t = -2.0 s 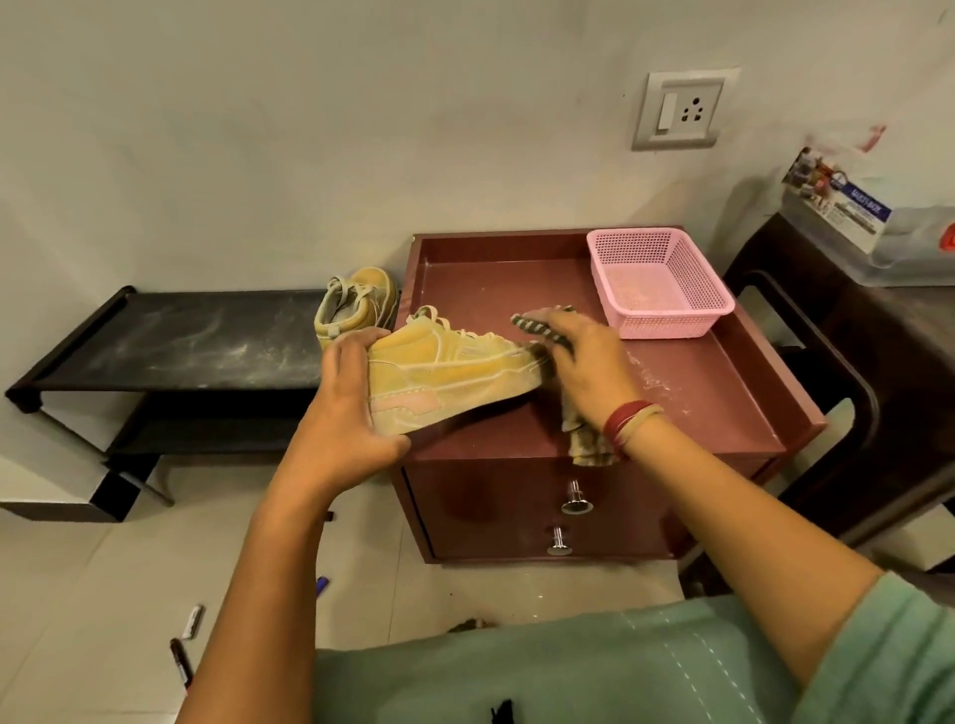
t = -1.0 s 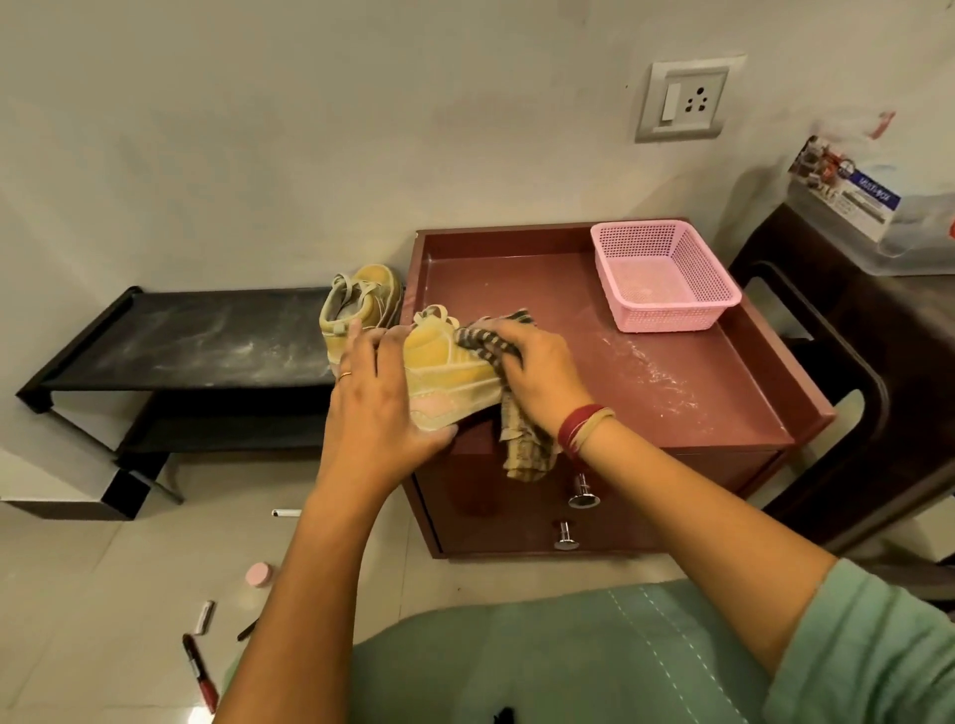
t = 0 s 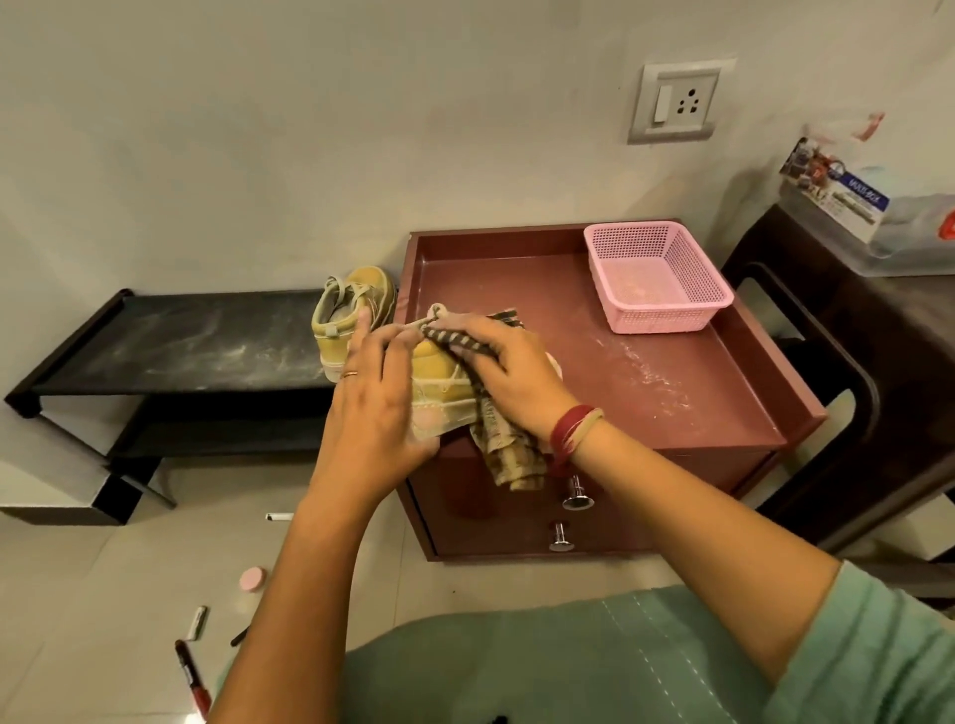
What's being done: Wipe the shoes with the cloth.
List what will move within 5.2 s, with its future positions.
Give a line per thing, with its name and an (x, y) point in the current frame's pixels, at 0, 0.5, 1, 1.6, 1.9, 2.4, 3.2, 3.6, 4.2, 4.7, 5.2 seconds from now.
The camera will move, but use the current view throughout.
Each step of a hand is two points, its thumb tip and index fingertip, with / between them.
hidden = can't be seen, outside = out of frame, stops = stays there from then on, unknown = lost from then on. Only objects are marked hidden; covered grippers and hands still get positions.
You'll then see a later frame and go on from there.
yellow sneaker: (448, 381) (453, 382) (459, 378) (453, 375) (454, 374) (457, 372) (454, 391) (450, 395) (441, 374) (449, 333) (495, 329)
striped checked cloth: (497, 400) (512, 415) (608, 385) (550, 384) (553, 384) (599, 428) (566, 448) (570, 458) (567, 452) (583, 311) (575, 358)
left hand: (444, 431)/(417, 338) (428, 433)/(417, 347) (426, 431)/(410, 332) (431, 430)/(406, 324) (429, 427)/(408, 324) (424, 426)/(413, 326) (441, 384)/(374, 300) (435, 379)/(337, 320) (423, 348)/(361, 328) (486, 359)/(377, 276) (537, 362)/(446, 265)
right hand: (466, 347)/(437, 321) (504, 351)/(468, 336) (607, 318)/(578, 295) (548, 385)/(509, 361) (557, 388)/(517, 363) (584, 378)/(557, 362) (552, 386)/(524, 367) (552, 392)/(519, 376) (551, 387)/(523, 364) (587, 271)/(584, 236) (543, 293)/(520, 268)

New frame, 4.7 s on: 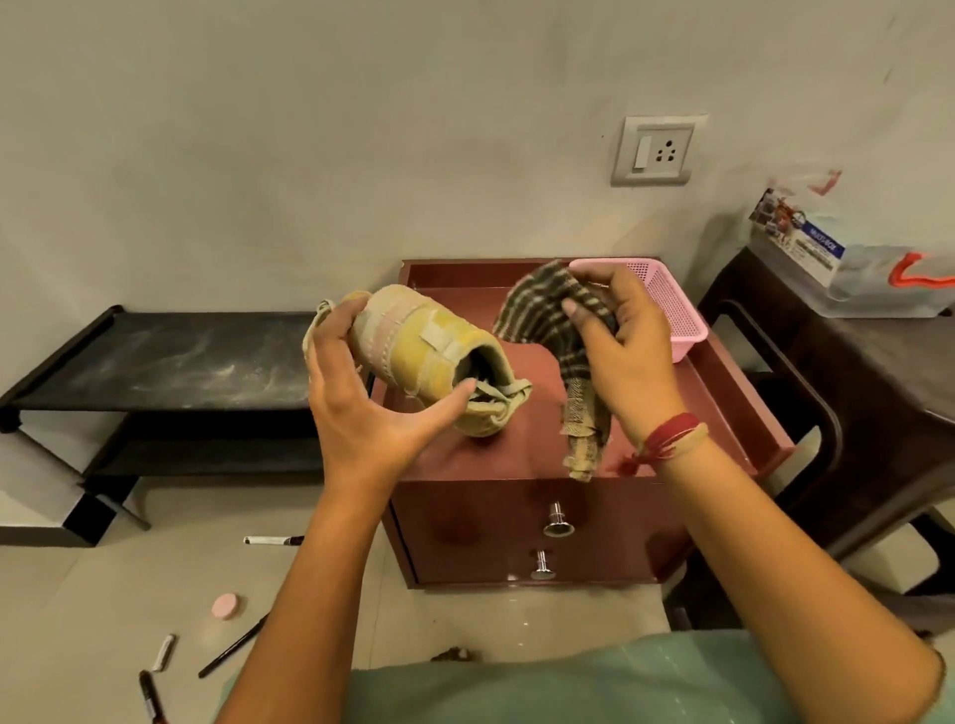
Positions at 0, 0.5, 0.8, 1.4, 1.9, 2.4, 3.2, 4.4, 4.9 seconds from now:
yellow sneaker: (437, 358) (481, 356) (465, 357) (426, 366) (402, 353) (393, 366) (427, 388) (415, 398) (412, 392)
striped checked cloth: (564, 340) (556, 385) (534, 372) (478, 367) (447, 368) (436, 381) (491, 403) (471, 403) (468, 405)
left hand: (471, 384)/(371, 303) (520, 388)/(437, 294) (501, 389)/(424, 298) (481, 401)/(405, 311) (455, 402)/(386, 321) (438, 402)/(373, 341) (446, 414)/(377, 332) (439, 401)/(363, 347) (432, 393)/(356, 351)
right hand: (568, 304)/(566, 272) (526, 323)/(506, 300) (509, 347)/(485, 316) (470, 370)/(445, 350) (446, 384)/(422, 355) (421, 391)/(397, 363) (463, 383)/(456, 354) (447, 376)/(441, 362) (448, 381)/(438, 363)

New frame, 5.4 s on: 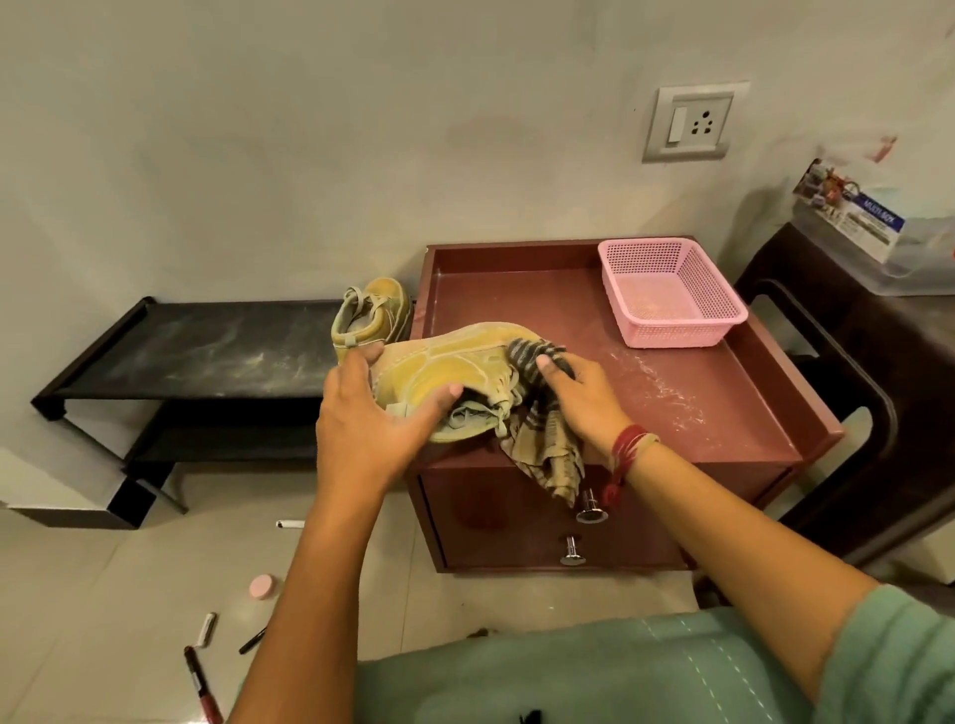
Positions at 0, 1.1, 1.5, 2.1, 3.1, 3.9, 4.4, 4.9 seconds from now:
yellow sneaker: (454, 379) (472, 384) (459, 385) (464, 379) (473, 375) stops
striped checked cloth: (539, 417) (553, 417) (532, 403) (549, 414) (548, 381) (560, 374) (567, 394) (562, 418)
left hand: (458, 387)/(381, 343) (475, 398)/(406, 341) (449, 388)/(403, 346) (444, 378)/(407, 343) (436, 365)/(446, 352) (439, 367)/(448, 355) (427, 354)/(448, 353) (434, 370)/(451, 357)
right hand: (536, 356)/(526, 366) (539, 343)/(535, 340) (506, 373)/(504, 344) (533, 359)/(531, 347) (538, 402)/(500, 356) (558, 391)/(512, 349) (560, 383)/(519, 338) (572, 391)/(539, 345)

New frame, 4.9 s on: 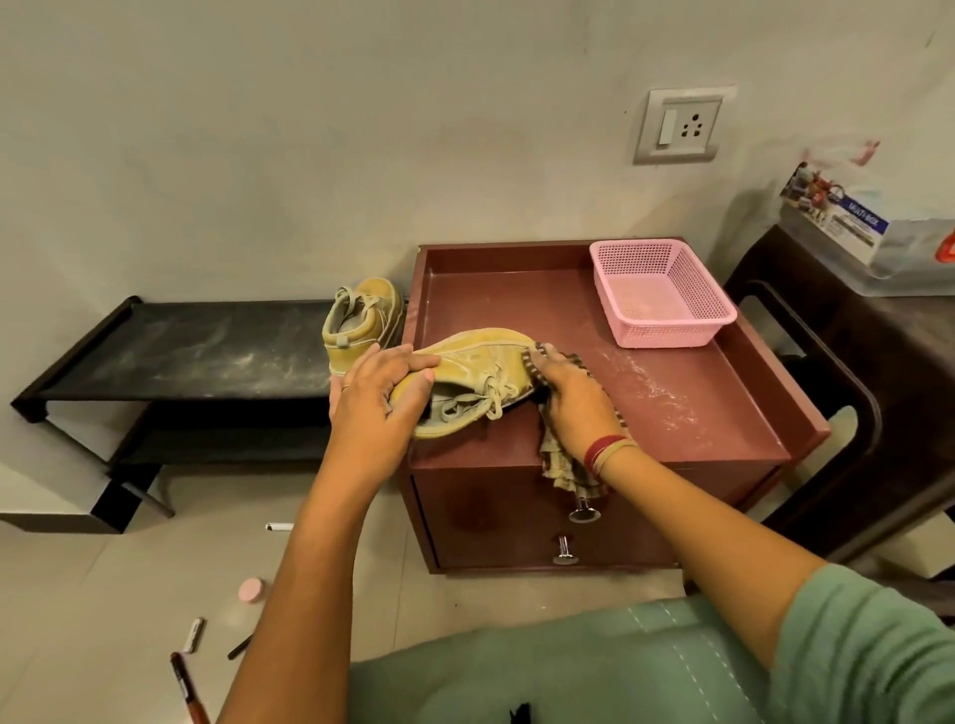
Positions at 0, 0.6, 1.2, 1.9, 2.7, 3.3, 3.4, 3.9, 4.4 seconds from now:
yellow sneaker: (467, 381) (463, 383) (450, 390) (463, 384) (462, 397) (463, 397) (467, 395) (466, 389) (450, 372)
striped checked cloth: (555, 418) (554, 393) (521, 411) (534, 408) (536, 403) (537, 418) (550, 421) (545, 426) (548, 392)
left hand: (427, 370)/(444, 357) (437, 386)/(423, 352) (449, 408)/(419, 369) (444, 398)/(430, 364) (461, 432)/(440, 388) (459, 431)/(438, 385) (458, 433)/(437, 385) (448, 417)/(429, 374) (418, 388)/(411, 361)
right hand: (564, 391)/(532, 346) (560, 339)/(547, 312) (497, 361)/(483, 332) (519, 361)/(517, 331) (521, 352)/(515, 326) (536, 357)/(530, 337) (559, 358)/(549, 353) (551, 374)/(546, 355) (521, 361)/(515, 324)

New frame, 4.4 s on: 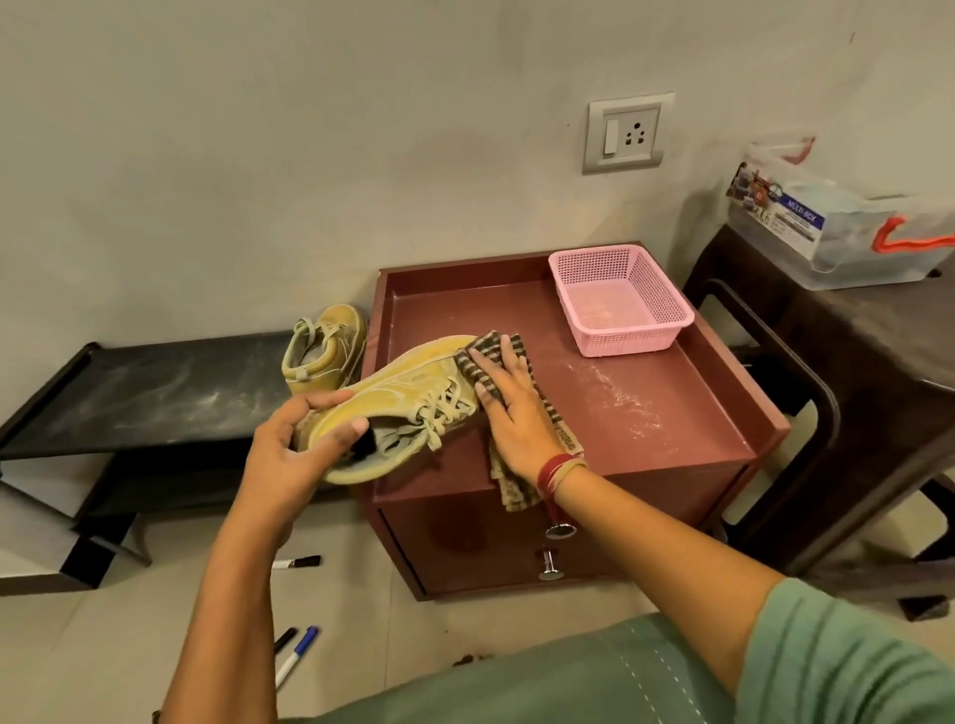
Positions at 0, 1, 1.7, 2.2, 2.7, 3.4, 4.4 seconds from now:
yellow sneaker: (400, 405) (411, 413) (414, 419) (403, 414) (394, 405) (460, 377) (442, 387)
striped checked cloth: (509, 412) (513, 441) (529, 430) (520, 424) (545, 385) (498, 349) (477, 347)
left hand: (364, 426)/(361, 396) (393, 433)/(376, 392) (392, 455)/(380, 401) (392, 430)/(312, 394) (381, 418)/(288, 387) (510, 407)/(436, 276) (514, 422)/(405, 303)
right hand: (479, 383)/(471, 346) (495, 394)/(501, 365) (519, 371)/(515, 353) (508, 366)/(516, 346) (551, 342)/(537, 344) (484, 354)/(460, 299) (470, 371)/(437, 340)

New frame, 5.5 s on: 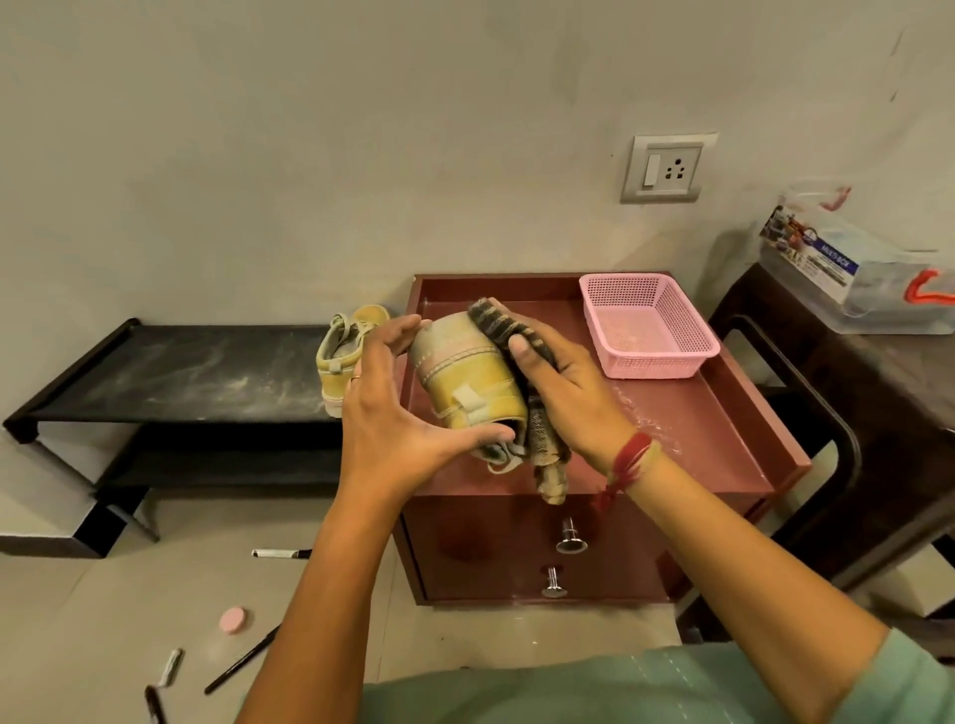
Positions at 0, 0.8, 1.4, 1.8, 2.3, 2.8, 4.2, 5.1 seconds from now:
yellow sneaker: (469, 382) (417, 403) (411, 409) (424, 424) (425, 433) (425, 431) (446, 419) (446, 410)
striped checked cloth: (534, 388) (485, 396) (469, 398) (519, 420) (478, 424) (474, 427) (519, 437) (522, 438)
left hand: (512, 423)/(419, 315) (443, 437)/(366, 351) (438, 447)/(363, 362) (430, 481)/(377, 361) (415, 492)/(389, 381) (413, 488)/(389, 381) (469, 460)/(418, 367) (440, 456)/(433, 387)
right hand: (503, 346)/(483, 313) (457, 362)/(451, 340) (447, 373)/(433, 349) (503, 351)/(492, 339) (449, 399)/(436, 370) (443, 411)/(430, 379) (503, 371)/(500, 352) (510, 377)/(505, 358)

